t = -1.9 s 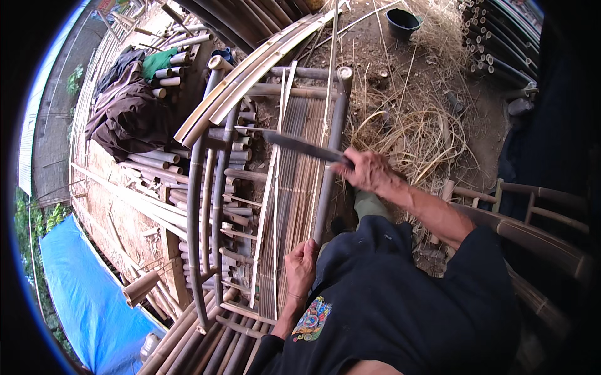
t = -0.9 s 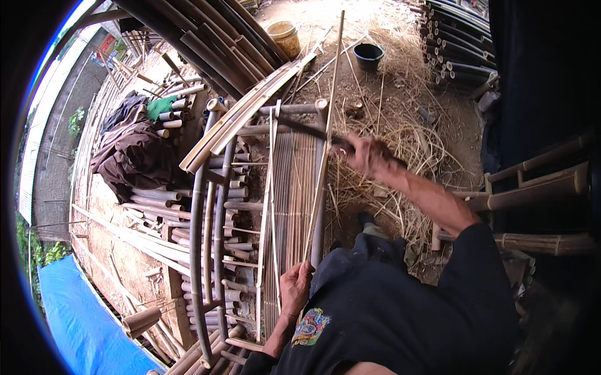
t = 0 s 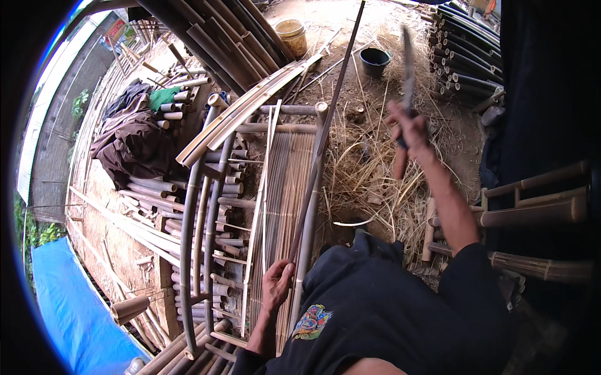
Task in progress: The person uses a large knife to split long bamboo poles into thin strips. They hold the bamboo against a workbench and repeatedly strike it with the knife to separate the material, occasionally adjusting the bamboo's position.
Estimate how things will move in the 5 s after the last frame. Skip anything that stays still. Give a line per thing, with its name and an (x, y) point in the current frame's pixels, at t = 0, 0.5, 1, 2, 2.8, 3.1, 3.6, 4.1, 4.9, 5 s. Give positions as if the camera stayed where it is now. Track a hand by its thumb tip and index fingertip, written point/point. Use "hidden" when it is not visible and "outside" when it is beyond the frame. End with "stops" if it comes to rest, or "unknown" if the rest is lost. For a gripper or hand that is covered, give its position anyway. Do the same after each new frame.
large dark knife with wooden handle: (408, 98) (333, 142) (308, 164) (349, 124) (432, 84) (446, 68) (372, 126) (390, 102) (451, 63) (460, 57)
long thin bamboo strip: (324, 139) (321, 138) (297, 120) (342, 128) (372, 140) (362, 103) (397, 69) (404, 73) (406, 116) (403, 121)
left hand: (290, 266)/(293, 265) (314, 236)/(322, 232) (296, 211)/(293, 206) (308, 247)/(306, 241) (293, 263)/(291, 271) (321, 211)/(322, 210) (363, 153)/(362, 149) (365, 166)/(364, 160) (336, 235)/(339, 229) (324, 247)/(328, 245)
right hand: (392, 104)/(391, 113) (324, 153)/(328, 158) (316, 182)/(333, 176) (361, 132)/(373, 129) (443, 81)/(449, 89) (454, 79)/(455, 94) (390, 125)/(394, 126) (397, 124)/(404, 124) (455, 73)/(457, 86) (465, 67)/(466, 80)

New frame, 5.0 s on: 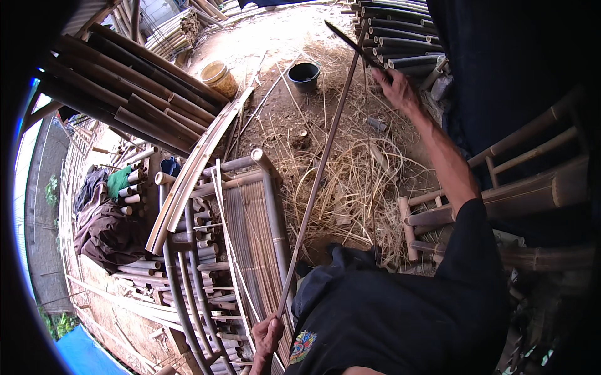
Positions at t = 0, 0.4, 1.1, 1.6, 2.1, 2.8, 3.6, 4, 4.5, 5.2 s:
large dark knife with wooden handle: (368, 59) (380, 67) (285, 201) (302, 145) (344, 81) (312, 130) (352, 133) (310, 211) (288, 188) (277, 206)
long thin bamboo strip: (322, 164) (297, 153) (266, 136) (286, 160) (288, 199) (302, 206) (298, 244) (137, 279) (226, 273) (259, 180)
left hand: (275, 319)/(283, 312) (283, 307)/(299, 309) (277, 224)/(275, 216) (289, 278)/(285, 269) (289, 320)/(286, 311) (291, 331)/(293, 319) (272, 364)/(271, 357) (156, 295)/(139, 279) (221, 275)/(223, 258) (283, 254)/(284, 248)
right hand: (376, 71)/(385, 82) (371, 69)/(369, 78) (296, 212)/(309, 191) (309, 155)/(326, 149) (354, 95)/(368, 106) (325, 152)/(340, 151) (349, 153)/(360, 161) (304, 228)/(309, 228) (269, 193)/(270, 203) (293, 214)/(306, 201)

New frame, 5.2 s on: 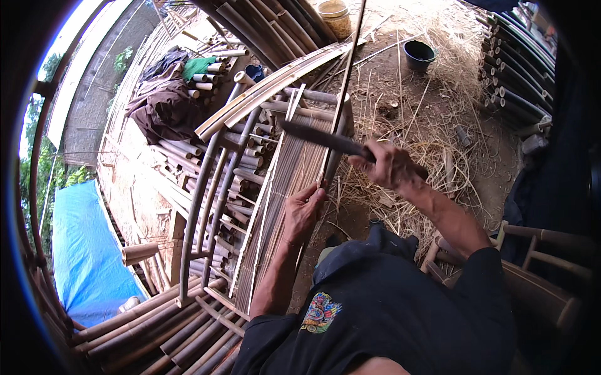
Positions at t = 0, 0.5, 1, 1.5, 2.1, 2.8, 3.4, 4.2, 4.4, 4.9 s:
large dark knife with wooden handle: (343, 144) (350, 128) (388, 100) (375, 128) (363, 133) (405, 107) (367, 158) (462, 92) (378, 138) (350, 169)
long thin bamboo strip: (338, 112) (331, 121) (352, 139) (329, 121) (342, 126) (351, 132) (356, 133) (387, 148) (373, 138) (360, 125)
left hand: (322, 190)/(326, 187) (300, 224)/(302, 218) (272, 272)/(275, 270) (297, 222)/(305, 218) (305, 226)/(311, 218) (293, 255)/(297, 247) (310, 235)/(313, 226) (279, 273)/(282, 272) (303, 244)/(311, 237) (311, 229)/(321, 222)
right hand: (353, 160)/(370, 156) (352, 146)/(373, 150) (396, 125)/(414, 126) (383, 150)/(399, 154) (365, 154)/(383, 156) (404, 132)/(416, 143) (369, 167)/(391, 167) (452, 109)/(459, 121) (386, 162)/(404, 164) (355, 187)/(377, 183)

